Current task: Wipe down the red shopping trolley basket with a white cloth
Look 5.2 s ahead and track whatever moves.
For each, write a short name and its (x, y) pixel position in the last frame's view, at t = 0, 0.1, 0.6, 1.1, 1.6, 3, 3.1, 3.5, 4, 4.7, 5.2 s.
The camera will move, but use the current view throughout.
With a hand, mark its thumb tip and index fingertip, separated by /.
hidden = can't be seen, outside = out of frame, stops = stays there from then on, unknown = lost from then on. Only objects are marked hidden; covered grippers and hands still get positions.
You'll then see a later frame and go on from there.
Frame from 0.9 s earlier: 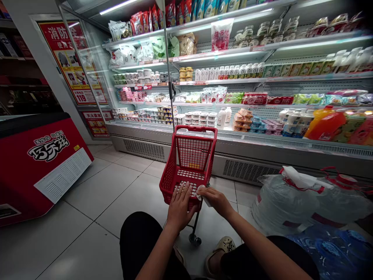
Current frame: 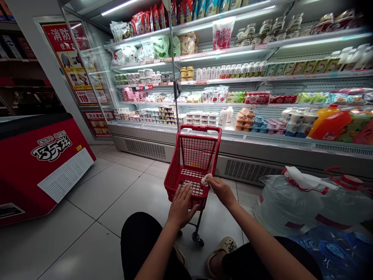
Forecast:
red shopping trolley: (193, 170) (194, 169) (202, 169) (206, 171) (210, 171) (211, 172) (211, 172) (210, 172) stops
white cloth: (206, 180) (205, 181) (204, 187) (205, 182) (220, 175) (201, 182) (200, 183) (222, 172) (225, 170) (232, 166) (222, 170)
left hand: (197, 205)/(195, 189) (197, 203)/(194, 187) (204, 202)/(196, 181) (202, 197)/(195, 179) (197, 197)/(194, 180) (199, 199)/(198, 182) (197, 199)/(198, 183) (198, 201)/(198, 184) (192, 200)/(194, 185) (196, 198)/(193, 182) (203, 200)/(203, 183)
right hand: (211, 184)/(205, 182) (209, 187)/(203, 184) (208, 191)/(199, 185) (208, 190)/(199, 180) (228, 184)/(218, 172) (207, 192)/(197, 182) (212, 191)/(200, 182) (231, 182)/(223, 171) (235, 178)/(224, 169) (240, 176)/(231, 164) (233, 180)/(223, 169)

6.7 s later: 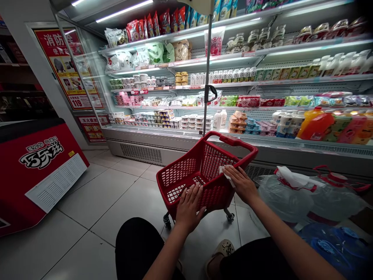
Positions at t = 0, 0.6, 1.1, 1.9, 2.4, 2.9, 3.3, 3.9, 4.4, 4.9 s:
white cloth: (225, 172) (215, 177) (196, 188) (213, 178) (197, 190) (198, 190) (211, 179) (211, 181) (211, 181) (205, 188)
left hand: (203, 206)/(203, 188) (194, 204)/(193, 187) (193, 204)/(190, 185) (190, 205)/(190, 188) (191, 204)/(192, 187) (194, 205)/(195, 187) (184, 208)/(191, 193) (192, 211)/(198, 194) (199, 210)/(196, 188) (206, 211)/(200, 187)
right hand: (231, 179)/(224, 169) (221, 184)/(213, 173) (204, 196)/(194, 185) (218, 187)/(211, 175) (206, 199)/(195, 187) (206, 199)/(197, 186) (215, 187)/(210, 174) (216, 190)/(210, 178) (213, 187)/(209, 176) (210, 194)/(204, 182)

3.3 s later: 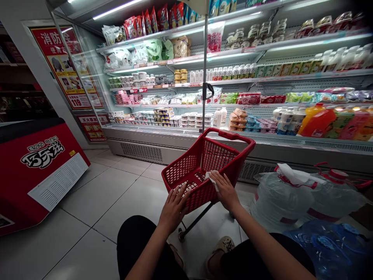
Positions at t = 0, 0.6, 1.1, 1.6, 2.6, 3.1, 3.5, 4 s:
red shopping trolley: (203, 170) (205, 171) (203, 171) (203, 171) (205, 170) (201, 168) (197, 168) (194, 168)
white cloth: (211, 177) (211, 179) (211, 178) (206, 186) (217, 181) (214, 190) (215, 187) (206, 190)
left hand: (185, 205)/(191, 191) (192, 209)/(198, 191) (199, 207)/(196, 186) (206, 209)/(200, 185) (202, 201)/(203, 181) (208, 202)/(208, 182) (197, 200)/(204, 184) (198, 205)/(204, 186)
right hand: (215, 185)/(210, 172) (216, 187)/(210, 176) (213, 185)/(209, 174) (210, 192)/(204, 180) (221, 187)/(216, 176) (218, 203)/(212, 189) (223, 198)/(216, 186) (217, 200)/(207, 188)

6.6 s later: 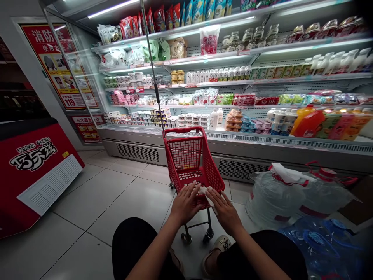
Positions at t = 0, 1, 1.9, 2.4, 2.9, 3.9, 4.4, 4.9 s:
white cloth: (205, 193) (214, 190) (214, 190) (220, 187) (210, 190) (207, 180) (210, 179) (224, 180)
left hand: (200, 204)/(200, 184) (214, 202)/(213, 184) (203, 198)/(210, 178) (202, 198)/(207, 178) (207, 199)/(209, 178) (199, 192)/(202, 173) (202, 194)/(204, 174) (202, 196)/(206, 175)
right hand: (217, 205)/(207, 193) (216, 197)/(214, 184) (214, 197)/(214, 183) (225, 198)/(220, 185) (211, 193)/(210, 179) (209, 191)/(207, 178) (212, 187)/(211, 174) (227, 190)/(225, 177)

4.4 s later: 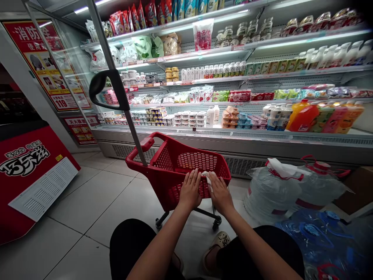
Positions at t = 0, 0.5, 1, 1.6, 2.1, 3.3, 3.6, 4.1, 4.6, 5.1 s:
white cloth: (207, 177) (221, 178) (205, 181) (207, 181) (224, 179) (209, 181) (218, 181) (205, 181) (203, 182) (224, 180)
left hand: (198, 193)/(201, 173) (199, 195)/(202, 174) (197, 196)/(202, 176) (198, 199)/(202, 177) (201, 199)/(205, 177) (190, 192)/(193, 173) (193, 193)/(196, 173) (191, 192)/(195, 173) (193, 193)/(196, 173) (188, 191)/(191, 171)
right hand: (209, 186)/(207, 173) (223, 188)/(222, 175) (209, 189)/(204, 176) (210, 189)/(206, 176) (225, 188)/(224, 176) (212, 192)/(209, 178) (220, 190)/(219, 176) (209, 191)/(204, 178) (206, 189)/(202, 176) (228, 188)/(223, 176)

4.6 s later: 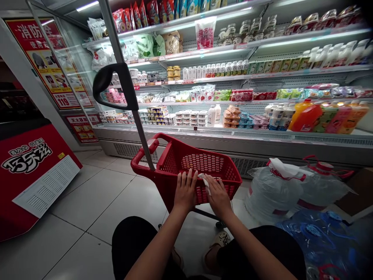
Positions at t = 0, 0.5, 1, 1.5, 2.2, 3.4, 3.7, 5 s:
red shopping trolley: (188, 172) (186, 170) (185, 171) (184, 170) (179, 169) (185, 167) (183, 166) (180, 167)
white cloth: (205, 181) (226, 179) (203, 182) (223, 181) (223, 183) (216, 186) (217, 181) (207, 187)
left hand: (195, 192)/(197, 172) (189, 190)/(192, 170) (196, 192)/(198, 173) (199, 193)/(199, 174) (193, 192)/(195, 177) (200, 199)/(205, 182) (198, 198)/(200, 181) (196, 202)/(201, 181)
right hand: (208, 188)/(204, 175) (230, 188)/(225, 175) (204, 188)/(201, 175) (225, 192)/(224, 178) (229, 194)/(225, 181) (225, 199)/(218, 186) (223, 193)/(219, 181) (216, 197)/(207, 186)

